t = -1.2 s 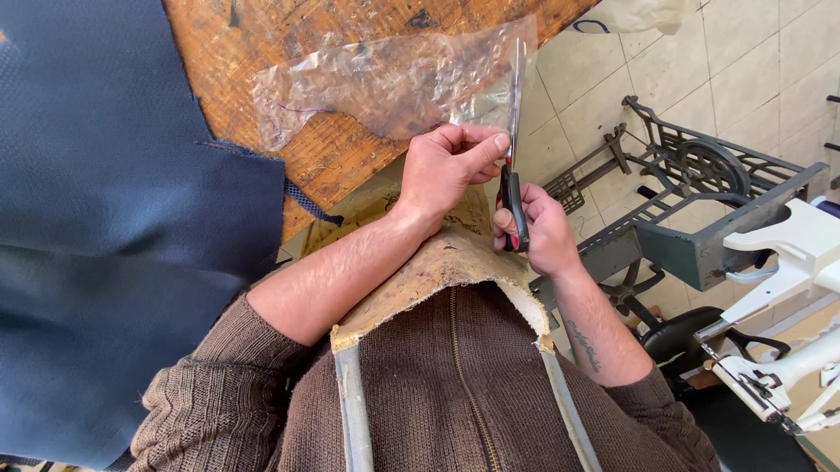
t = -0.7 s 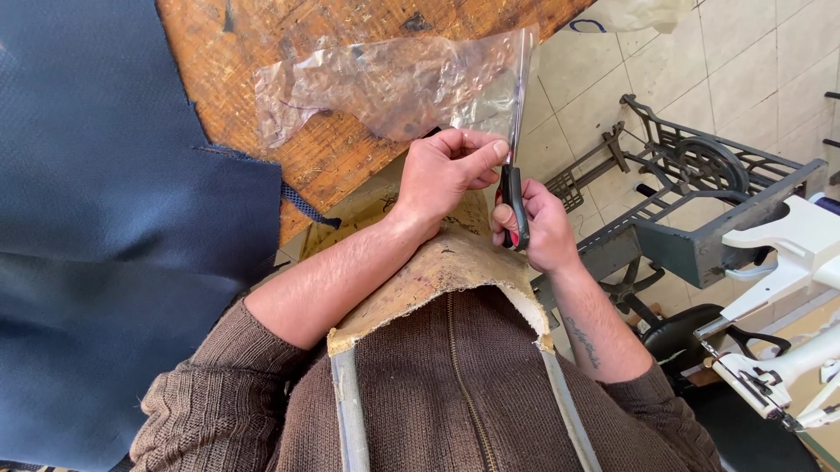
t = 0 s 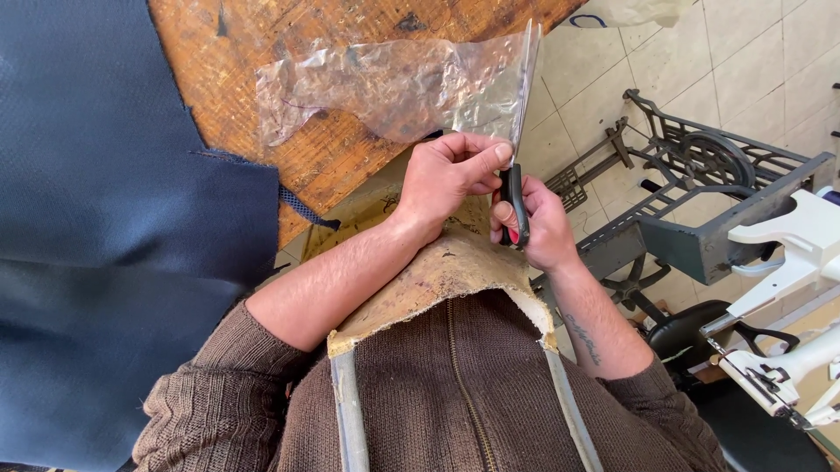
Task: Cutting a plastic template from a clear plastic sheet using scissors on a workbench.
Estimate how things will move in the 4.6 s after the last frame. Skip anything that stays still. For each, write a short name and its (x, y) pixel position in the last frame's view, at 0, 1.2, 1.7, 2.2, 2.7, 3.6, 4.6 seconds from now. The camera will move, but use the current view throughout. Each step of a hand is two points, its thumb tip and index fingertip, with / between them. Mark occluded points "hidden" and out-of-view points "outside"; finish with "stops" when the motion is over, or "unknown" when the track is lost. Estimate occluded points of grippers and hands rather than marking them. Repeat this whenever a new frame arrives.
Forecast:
scissors with black and red handles: (514, 157) (515, 138) (518, 133) (524, 125) (517, 122) (536, 84) outside
clear plastic sheet: (400, 87) (400, 87) (399, 87) (402, 81) (391, 85) (382, 87) outside
left hand: (509, 147)/(500, 148) (512, 150)/(505, 153) (518, 151)/(510, 151) (509, 151)/(500, 150) (501, 152)/(492, 150) (490, 163)/(480, 154) (475, 168)/(456, 158)
right hand: (495, 204)/(500, 199) (494, 183)/(496, 179) (494, 180)/(501, 178) (507, 174)/(504, 164) (499, 179)/(504, 163) (508, 134)/(523, 130) outside

